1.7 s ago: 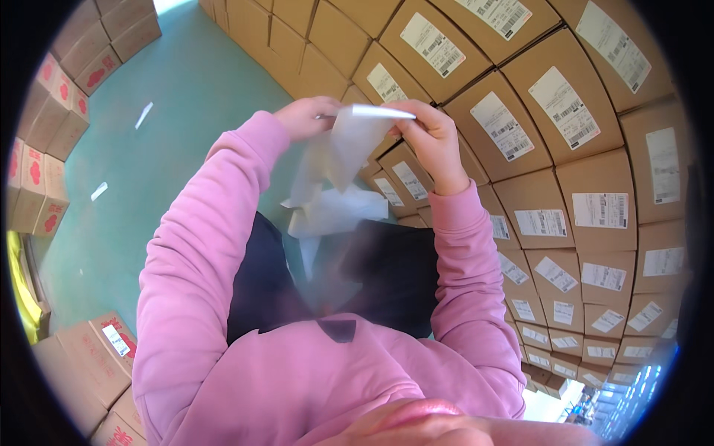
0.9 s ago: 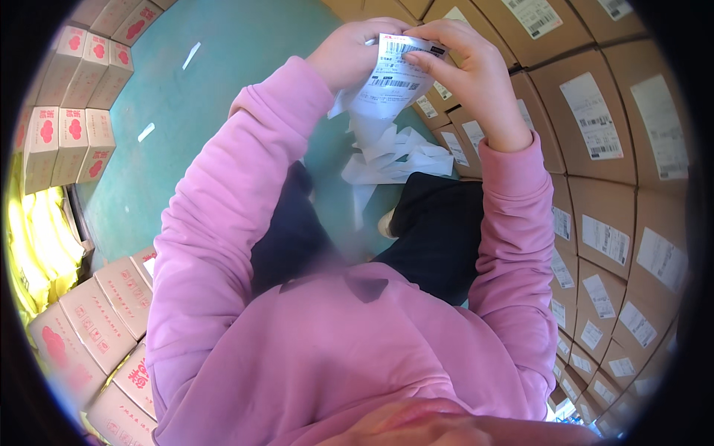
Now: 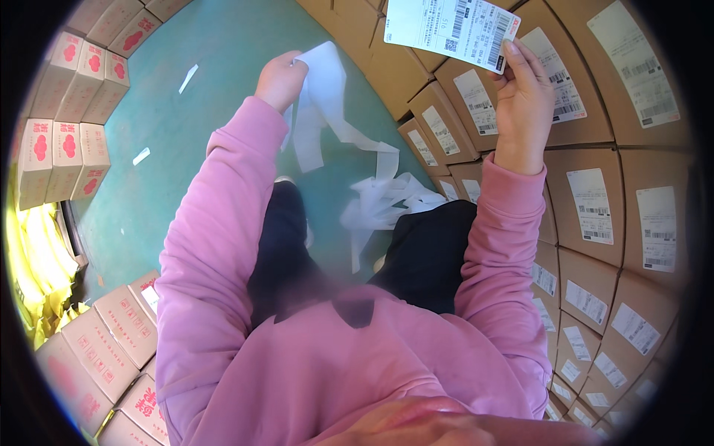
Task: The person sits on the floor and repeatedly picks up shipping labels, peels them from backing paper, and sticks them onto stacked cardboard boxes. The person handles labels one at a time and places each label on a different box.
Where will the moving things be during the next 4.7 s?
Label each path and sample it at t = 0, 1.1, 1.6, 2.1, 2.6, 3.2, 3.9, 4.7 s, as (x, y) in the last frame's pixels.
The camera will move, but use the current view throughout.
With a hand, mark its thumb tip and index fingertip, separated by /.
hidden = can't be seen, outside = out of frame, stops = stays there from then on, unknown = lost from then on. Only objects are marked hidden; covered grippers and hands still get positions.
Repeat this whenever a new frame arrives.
white shipping label: (448, 28) outside outside outside outside outside outside outside
white shipping label: hidden hidden hidden hidden hidden hidden (356, 93) (382, 123)
long white backing paper strip: (363, 151) (359, 159) (343, 166) (333, 163) (340, 156) (339, 166) (350, 187) (370, 205)
left hand: (304, 61)/(309, 66) (309, 74)/(318, 68) (298, 78)/(307, 71) (295, 80)/(308, 73) (317, 84)/(327, 76) (323, 85)/(338, 75) (341, 95)/(356, 86) (367, 93)/(377, 86)
right hand: (513, 47)/(505, 36) outside/(491, 1) outside (436, 1)/outside outside outside (371, 103)/(364, 83) (401, 92)/(399, 68)

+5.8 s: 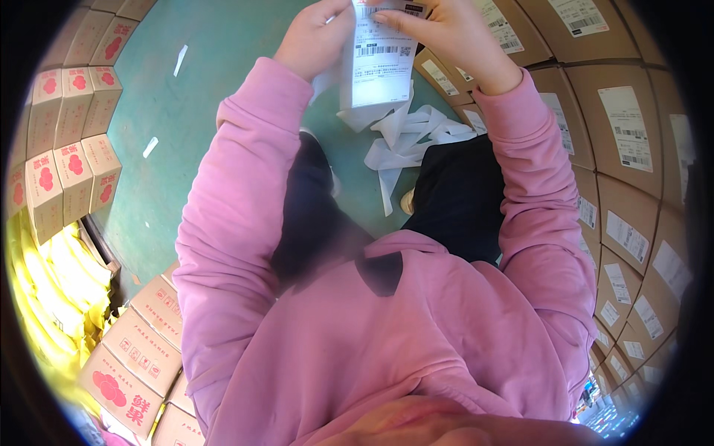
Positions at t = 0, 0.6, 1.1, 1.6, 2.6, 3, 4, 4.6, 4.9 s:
white shipping label: (383, 50) (359, 41) outside outside outside outside stops
white shipping label: hidden hidden hidden hidden hidden (344, 0) (340, 55) outside (382, 12)
long white backing paper strip: (399, 132) (392, 117) (369, 113) (364, 110) (351, 103) (365, 107) (362, 142) (396, 56) (366, 106)
left hand: (361, 13)/(379, 14) (332, 9)/(339, 9) (270, 9)/(278, 16) (281, 7)/(289, 12) (299, 13)/(304, 12) (339, 17)/(346, 14) (347, 25)/(360, 17) (241, 17)/(243, 22) (311, 36)/(319, 29)
right hand: (387, 16)/(374, 1) (410, 10)/outside outside outside outside (372, 6)/(362, 4) (358, 22)/(347, 8) outside (405, 13)/(408, 13)

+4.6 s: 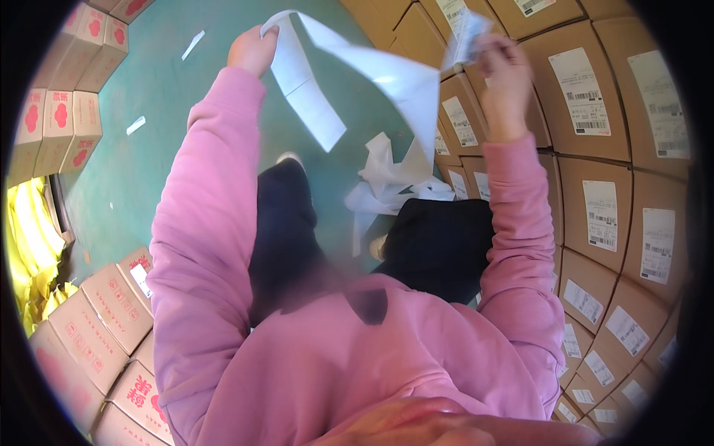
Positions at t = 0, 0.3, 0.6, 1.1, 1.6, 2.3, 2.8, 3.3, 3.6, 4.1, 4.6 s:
white shipping label: (465, 39) (409, 64) (419, 57) (424, 55) (432, 61) (392, 32) stops
white shipping label: hidden hidden hidden hidden hidden hidden (401, 48) (425, 49) (428, 49) (370, 108) (364, 110)
long white backing paper strip: (411, 111) (370, 152) (364, 138) (360, 141) (359, 147) (360, 156) (351, 136) (347, 133) (345, 139) (354, 162) (355, 163)
left hand: (280, 25)/(278, 30) (340, 68)/(347, 63) (344, 67)/(363, 60) (342, 70)/(361, 63) (340, 71)/(360, 63) (353, 78)/(372, 70) (346, 51)/(346, 58) (365, 77)/(368, 61) (357, 78)/(360, 69) (353, 78)/(358, 74) (358, 84)/(361, 80)
right hand: (483, 41)/(487, 40) (426, 69)/(428, 70) (431, 76)/(434, 78) (432, 76)/(435, 77) (410, 35)/(414, 38) (398, 73)/(385, 68) (416, 58)/(401, 41) (419, 59)/(408, 39) (422, 60)/(409, 46) (375, 78)/(374, 66) (374, 87)/(374, 77)

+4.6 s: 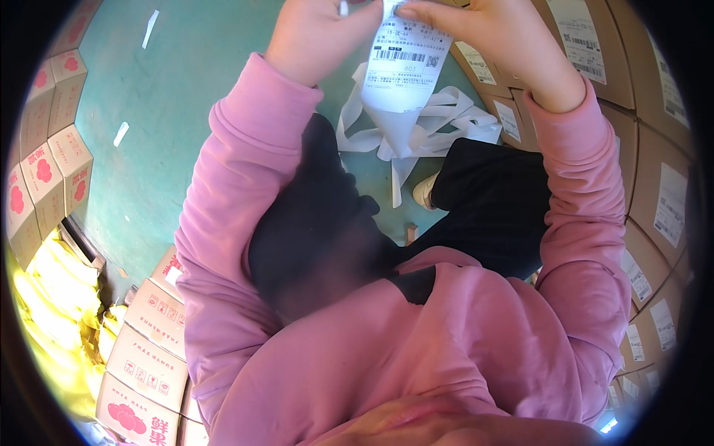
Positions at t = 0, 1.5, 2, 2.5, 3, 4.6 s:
white shipping label: (405, 56) outside outside outside outside outside
long white backing paper strip: (402, 136) (358, 86) (361, 82) (359, 81) (360, 81) (400, 96)
left hand: (381, 13)/(385, 7) (263, 22)/(262, 12) (277, 14)/(276, 5) (280, 14)/(282, 6) (293, 12)/(296, 2) (352, 19)/(351, 2)
right hand: (414, 16)/(408, 0) (432, 16)/(431, 14) (438, 14)/(437, 12) (404, 6)/(410, 7) (404, 6)/(413, 4) outside

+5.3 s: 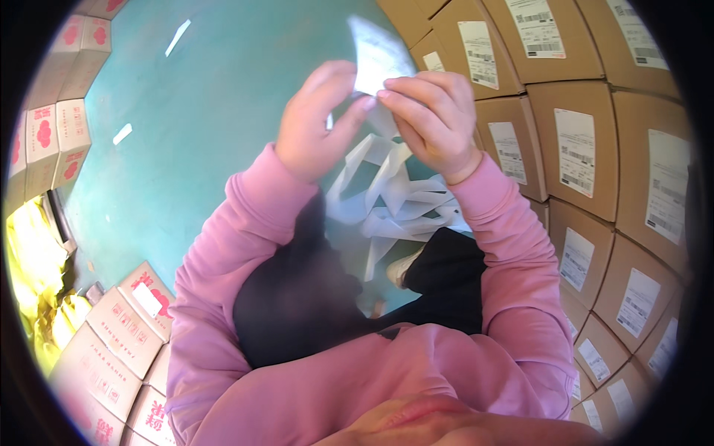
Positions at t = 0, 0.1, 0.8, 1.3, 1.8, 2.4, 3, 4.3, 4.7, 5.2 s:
white shipping label: (379, 56) (352, 60) (339, 63) (359, 41) (335, 63) hidden hidden hidden hidden hidden
long white backing paper strip: (390, 190) (385, 190) (389, 186) (380, 206) (384, 201) (406, 211) stops
left hand: (369, 103)/(370, 85) (363, 102)/(365, 89) (355, 109)/(363, 97) (362, 108)/(373, 87) (369, 102)/(375, 92) (392, 178)/(396, 173) (407, 187)/(413, 175) (399, 179)/(408, 175) (382, 157)/(393, 155) (314, 94)/(329, 83)
right hand: (395, 109)/(386, 95) (386, 106)/(382, 91) (386, 105)/(376, 83) (378, 119)/(376, 63) (393, 87)/(381, 68) unknown

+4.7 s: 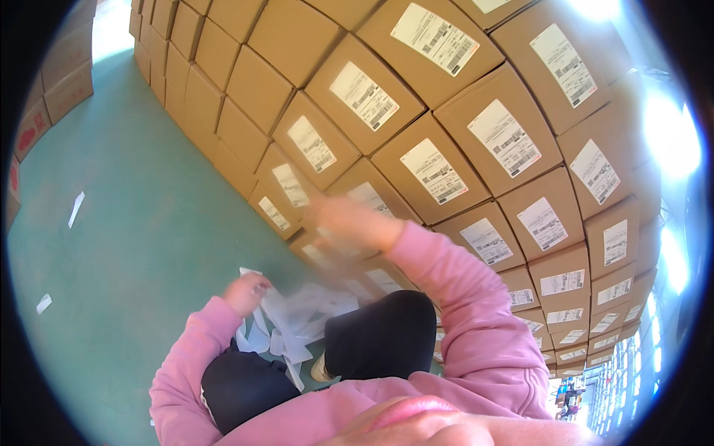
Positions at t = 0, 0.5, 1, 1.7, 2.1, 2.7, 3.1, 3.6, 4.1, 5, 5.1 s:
long white backing paper strip: (292, 318) (292, 318) (276, 313) (335, 315) (328, 306) (375, 352) (419, 357) (379, 342) (409, 369) (427, 408) (433, 407)
white shipping label with backing: hidden (209, 280) (211, 298) (184, 294) (203, 379) (252, 326) (228, 319) (192, 332) (207, 318) (235, 308) (250, 312)
left hand: (258, 290)/(265, 285) (197, 260)/(205, 248) (193, 272)/(198, 259) (167, 261)/(176, 242) (175, 341)/(182, 320) (254, 278)/(266, 268) (230, 270)/(242, 260) (186, 279)/(198, 269) (208, 265)/(218, 258) (243, 256)/(253, 251) (259, 262)/(267, 254)
right hand: (320, 245)/(312, 218) (303, 262)/(303, 252) (241, 344)/(230, 331) (348, 307)/(337, 289) (293, 320)/(284, 311) (412, 395)/(416, 391) (385, 362)/(392, 347) (368, 351)/(366, 350) (408, 375)/(413, 368) (442, 415)/(443, 415) (439, 406)/(440, 405)

